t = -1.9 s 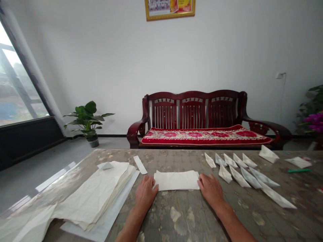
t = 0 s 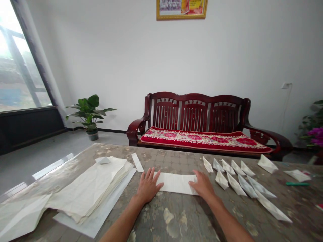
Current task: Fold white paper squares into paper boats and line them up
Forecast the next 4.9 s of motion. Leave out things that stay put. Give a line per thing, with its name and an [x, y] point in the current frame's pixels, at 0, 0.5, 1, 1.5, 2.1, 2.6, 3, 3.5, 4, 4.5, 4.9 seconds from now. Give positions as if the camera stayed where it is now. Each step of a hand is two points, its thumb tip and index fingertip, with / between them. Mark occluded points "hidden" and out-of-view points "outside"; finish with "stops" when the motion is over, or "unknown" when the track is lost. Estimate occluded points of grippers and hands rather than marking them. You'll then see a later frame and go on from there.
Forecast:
white paper sheet: [177, 184] [179, 185] [176, 195] [170, 189] [172, 187] [179, 176] [178, 177] [179, 178] [175, 178] [176, 182] [180, 181]
left hand: [160, 183]/[160, 172] [171, 187]/[177, 175] [165, 191]/[167, 187] [160, 182]/[159, 180] [161, 182]/[161, 178] [163, 184]/[163, 191] [163, 182]/[161, 187] [163, 186]/[174, 179] [165, 185]/[171, 176] [165, 177]/[168, 170] [174, 192]/[180, 182]
right hand: [193, 181]/[192, 171] [191, 193]/[187, 192] [199, 190]/[187, 174] [190, 201]/[180, 182] [183, 190]/[178, 185] [192, 181]/[194, 189] [195, 184]/[195, 187] [196, 183]/[190, 170] [181, 177]/[182, 168] [184, 188]/[190, 177] [184, 187]/[191, 177]

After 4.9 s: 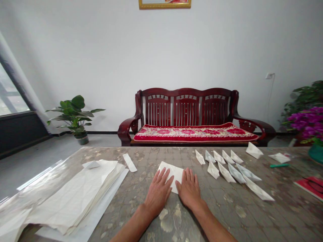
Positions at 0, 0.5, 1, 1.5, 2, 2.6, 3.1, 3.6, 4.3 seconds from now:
white paper sheet: [173, 176] [174, 178] [173, 177] [169, 173] stops
left hand: [168, 188]/[174, 178] [163, 182]/[170, 173] [165, 180]/[170, 178] [167, 191]/[169, 185] [165, 182]/[165, 186] [165, 183]/[164, 185] [164, 185]/[170, 180] [164, 184]/[166, 178] [152, 178]/[154, 168]
right hand: [177, 181]/[184, 171] [185, 198]/[178, 184] [181, 194]/[179, 188] [181, 182]/[179, 186] [181, 177]/[182, 181] [179, 176]/[181, 179] [178, 175]/[181, 176] [176, 185]/[171, 179] [175, 188]/[171, 181]

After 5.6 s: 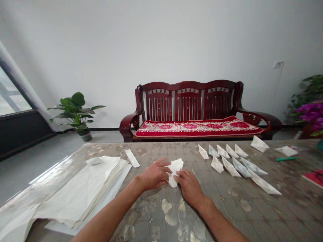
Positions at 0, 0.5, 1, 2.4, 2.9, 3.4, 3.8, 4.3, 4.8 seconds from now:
left hand: [167, 183]/[170, 185] [168, 176]/[165, 177] [167, 172]/[165, 173] [171, 181]/[173, 171] [176, 190]/[175, 173] [173, 186]/[176, 173] [168, 181]/[171, 173] stops
right hand: [180, 181]/[173, 179] [179, 183]/[175, 183] [176, 183]/[175, 185] [177, 181]/[174, 181] [181, 175]/[178, 166] [181, 173]/[178, 167] [184, 174]/[181, 172] [187, 170]/[185, 167] [187, 169]/[185, 170]

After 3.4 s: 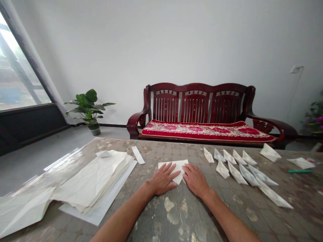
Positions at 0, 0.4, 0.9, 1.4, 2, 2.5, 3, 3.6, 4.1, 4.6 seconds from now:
left hand: [176, 186]/[180, 173] [171, 180]/[175, 173] [171, 180]/[174, 173] [171, 180]/[174, 173] [171, 180]/[174, 173] [171, 179]/[175, 174] [171, 179]/[173, 175] [171, 176]/[174, 168] [172, 177]/[172, 166] [172, 177]/[172, 166]
right hand: [184, 174]/[181, 168] [188, 176]/[185, 173] [191, 172]/[188, 168] [191, 171]/[189, 172] [190, 171]/[187, 169] [180, 169]/[180, 169] [175, 171]/[175, 173] [176, 172]/[174, 173] [186, 179]/[181, 177] [193, 180]/[190, 183]

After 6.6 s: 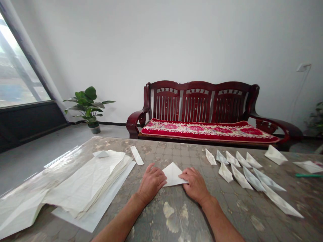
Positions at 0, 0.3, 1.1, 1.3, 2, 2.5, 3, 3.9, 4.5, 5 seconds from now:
left hand: [166, 180]/[168, 180] [164, 182]/[166, 180] [160, 173]/[156, 177] [160, 172]/[155, 176] [157, 171]/[158, 166] [164, 180]/[166, 177] [168, 184]/[168, 173] [170, 180]/[170, 172] [168, 176]/[171, 172] [167, 175]/[170, 172]
right hand: [186, 181]/[178, 179] [183, 179]/[179, 180] [187, 175]/[188, 181] [187, 176]/[189, 180] [188, 174]/[190, 179] [190, 173]/[188, 171] [170, 188]/[171, 172] [180, 180]/[181, 167] stops

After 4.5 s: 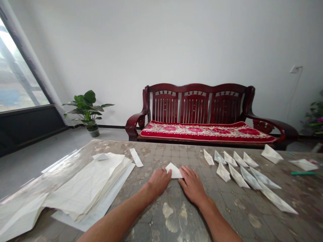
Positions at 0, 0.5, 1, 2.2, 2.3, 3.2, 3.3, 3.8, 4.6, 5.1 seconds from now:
white paper sheet: [174, 171] [174, 171] [173, 171] [178, 168] [177, 168] [179, 179] [178, 179] [174, 179] stops
left hand: [167, 177]/[170, 173] [166, 176]/[169, 173] [165, 176]/[167, 175] [176, 171]/[177, 166] [175, 170]/[177, 166] [169, 173]/[177, 167] [169, 173]/[176, 168] [165, 175]/[172, 169] [171, 188]/[174, 184] [173, 191]/[173, 189]
right hand: [180, 179]/[179, 169] [181, 179]/[179, 169] [181, 179]/[179, 170] [182, 174]/[178, 167] [182, 175]/[177, 168] [187, 175]/[180, 168] [187, 175]/[179, 168] [185, 179]/[177, 178] [184, 184]/[176, 181] [184, 185]/[175, 181]

